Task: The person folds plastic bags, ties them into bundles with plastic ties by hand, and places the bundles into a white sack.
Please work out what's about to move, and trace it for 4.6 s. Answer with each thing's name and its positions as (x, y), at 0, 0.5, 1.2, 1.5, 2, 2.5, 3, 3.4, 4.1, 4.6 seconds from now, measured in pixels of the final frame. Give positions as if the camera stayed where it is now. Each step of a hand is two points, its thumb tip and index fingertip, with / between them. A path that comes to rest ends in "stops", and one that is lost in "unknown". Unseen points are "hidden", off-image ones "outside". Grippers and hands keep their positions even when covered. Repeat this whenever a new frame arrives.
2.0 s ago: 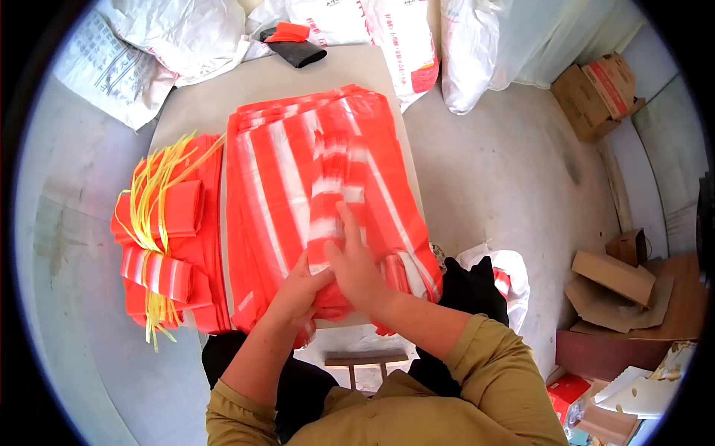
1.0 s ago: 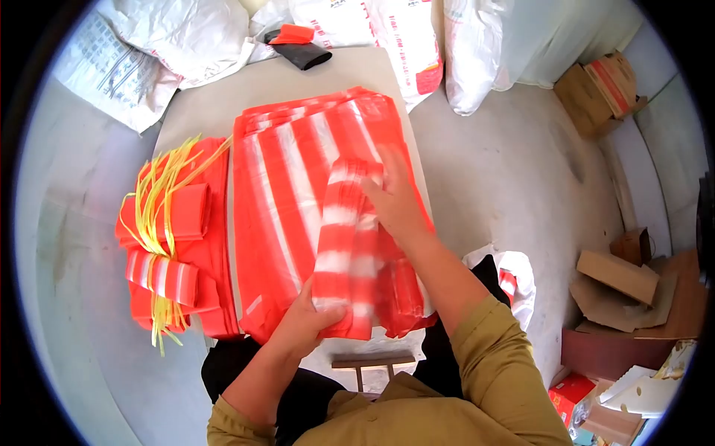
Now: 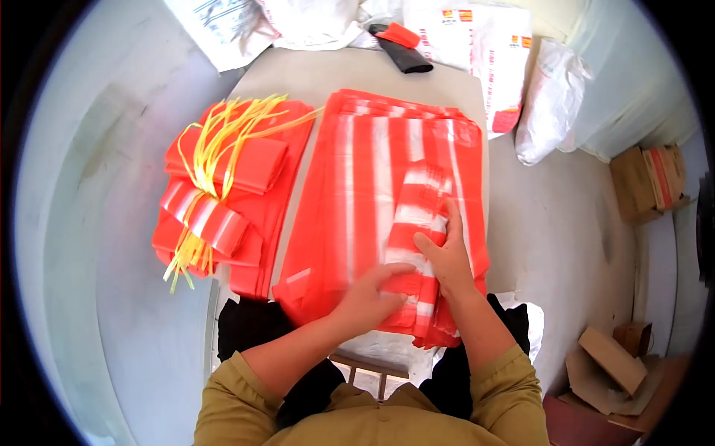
folded bundle of red-and-white striped bags: (417, 245) (416, 248) (419, 244) (425, 232) (385, 235) (382, 234) (388, 237) stops
yellow plastic tie: hidden hidden (232, 157) (311, 157) (357, 152) (426, 236) (423, 234) (382, 213) (376, 219) (376, 223)
left hand: (403, 298)/(411, 269) (290, 217)/(267, 185) (253, 198)/(244, 184) (339, 225)/(341, 220) (394, 254)/(397, 241) (385, 237)/(382, 222) (353, 226)/(358, 217) (371, 238)/(375, 230) (375, 221)/(376, 219) (380, 225)/(381, 225)
right hand: (416, 239)/(446, 197) (425, 231)/(453, 192) (432, 228)/(460, 192) (435, 229)/(466, 182) (394, 260)/(418, 190) (435, 238)/(431, 225) (451, 238)/(448, 241) (422, 225)/(404, 213) (397, 238)/(391, 222) (396, 242)/(392, 237)

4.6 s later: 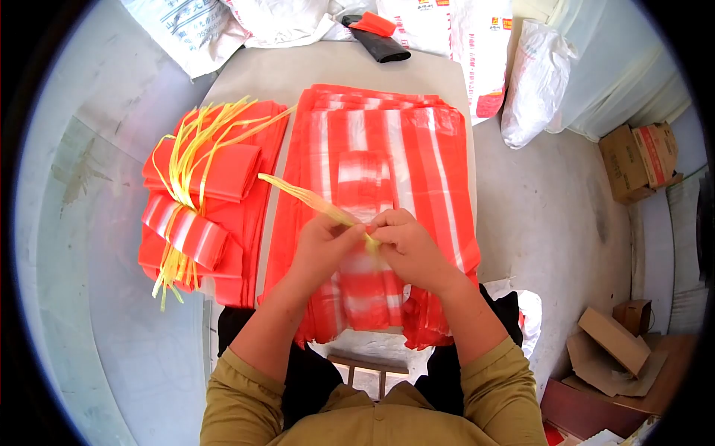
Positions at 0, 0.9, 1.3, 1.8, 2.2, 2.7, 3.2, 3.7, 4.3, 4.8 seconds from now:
folded bundle of red-and-white striped bags: (366, 245) (376, 236) (376, 236) (393, 237) (396, 243) (397, 254) (406, 261) stops
yellow plastic tie: (355, 225) (347, 227) (348, 229) (360, 231) (362, 234) (357, 227) (392, 223) (380, 214) (380, 203) (384, 226)
left hand: (359, 227)/(361, 227) (336, 225)/(333, 217) (333, 227)/(327, 222) (344, 214)/(351, 222) (359, 225)/(363, 234) (363, 228)/(366, 228) (381, 242)/(384, 219) (374, 237)/(372, 231) (376, 236)/(375, 236) (379, 242)/(378, 244)
right hand: (377, 244)/(372, 240) (395, 230)/(390, 215) (397, 231)/(393, 216) (409, 227)/(414, 229) (408, 226)/(413, 233) (384, 238)/(392, 242) (387, 239)/(383, 233) (384, 236)/(385, 234) (392, 237)/(381, 225) (390, 236)/(381, 226)

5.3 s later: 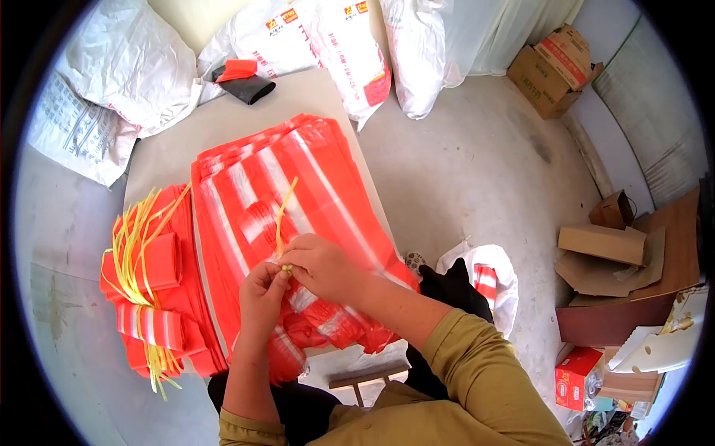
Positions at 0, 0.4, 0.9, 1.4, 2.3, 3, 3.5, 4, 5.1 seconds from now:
folded bundle of red-and-white striped bags: (302, 285) (299, 287) (301, 281) (298, 276) (295, 276) (323, 284) (453, 339) (501, 348) (474, 312)
yellow plastic tie: (284, 262) (286, 263) (288, 267) (288, 268) (285, 275) (315, 285) (440, 330) (495, 343) (472, 310)
left hand: (284, 271)/(285, 275) (281, 268)/(284, 271) (279, 266)/(283, 275) (272, 265)/(276, 273) (277, 282)/(274, 276) (300, 283)/(299, 266) (427, 333)/(422, 309) (485, 370)/(481, 343) (487, 378)/(496, 357)
right hand: (293, 267)/(283, 260) (293, 273)/(281, 254) (304, 265)/(288, 248) (316, 261)/(305, 249) (303, 258)/(297, 243) (324, 257)/(316, 238) (466, 317)/(447, 320) (517, 299)/(500, 288) (468, 320)/(477, 303)

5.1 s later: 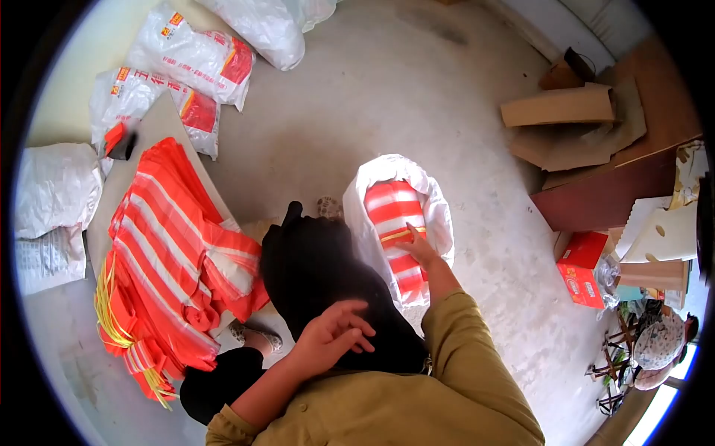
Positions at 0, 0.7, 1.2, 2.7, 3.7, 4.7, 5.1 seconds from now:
folded bundle of red-and-white striped bags: (400, 236) (397, 232) (397, 230) (396, 225) (396, 214) hidden hidden
yellow plastic tie: (399, 234) (400, 234) (399, 232) (414, 229) hidden hidden hidden
left hand: (355, 332)/(364, 304) (356, 335)/(364, 305) (356, 336)/(365, 305) (354, 336)/(369, 316) (361, 341)/(376, 317) (170, 303)/(157, 289) (187, 307)/(175, 290)
right hand: (396, 248)/(406, 224) (380, 257)/(399, 241) (386, 267)/(392, 249) (382, 239)/(374, 215) (394, 252)/(385, 237) (190, 288)/(168, 271) (188, 290)/(183, 286)

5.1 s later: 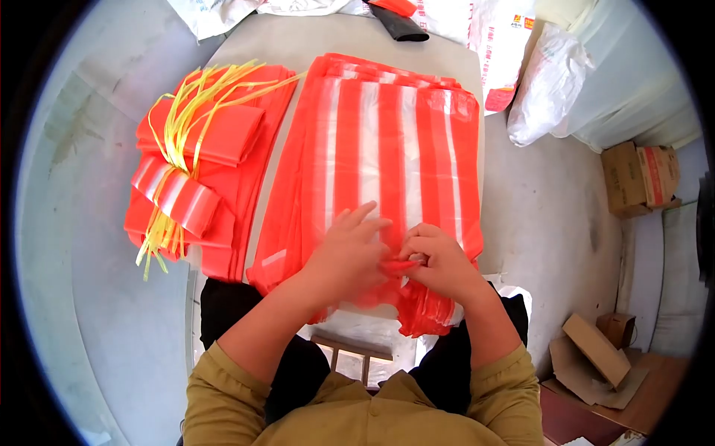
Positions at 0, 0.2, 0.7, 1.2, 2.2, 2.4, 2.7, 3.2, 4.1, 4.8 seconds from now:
left hand: (375, 270)/(389, 247) (364, 247)/(372, 226) (277, 191)/(294, 184) (317, 240)/(308, 209) (363, 217)/(367, 200) (380, 235)/(381, 201) (388, 276)/(407, 236) (389, 264)/(398, 245) (388, 246)/(400, 232) (377, 264)/(398, 251)
right hand: (404, 265)/(406, 256) (406, 265)/(407, 261) (418, 241)/(416, 234) (414, 244)/(412, 238) (417, 278)/(412, 269) (420, 277)/(415, 268) (416, 269)/(412, 261) (402, 259)/(398, 253) (487, 221)/(483, 201) (471, 242)/(447, 239)

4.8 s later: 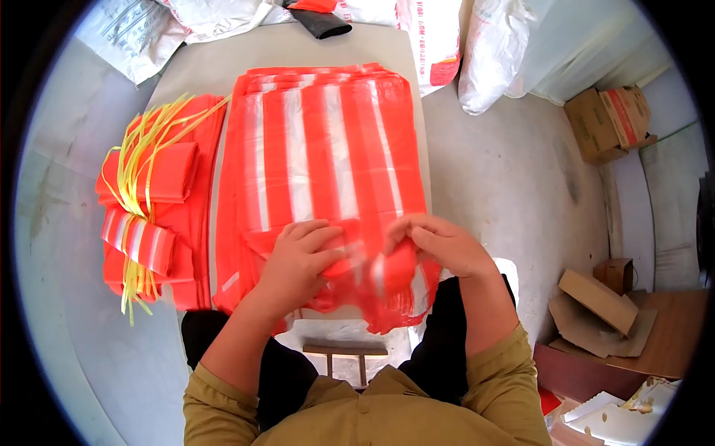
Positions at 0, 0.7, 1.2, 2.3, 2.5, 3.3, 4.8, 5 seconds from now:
batch of red-and-white striped plastic bags: (331, 187) (318, 185) (317, 182) (319, 184) (320, 183) (318, 182) (314, 185) (312, 180)
left hand: (324, 269)/(340, 253) (337, 270)/(342, 255) (334, 277)/(346, 264) (329, 286)/(336, 273) (328, 282)/(336, 271) (324, 243)/(319, 232) (271, 242)/(265, 228) (264, 229)/(255, 211)
right hand: (409, 231)/(385, 231) (364, 212)/(343, 218) (356, 204)/(330, 212) (337, 232)/(330, 216) (336, 229)/(331, 215) (349, 246)/(347, 240) (356, 217)/(370, 222) (351, 203)/(360, 198)

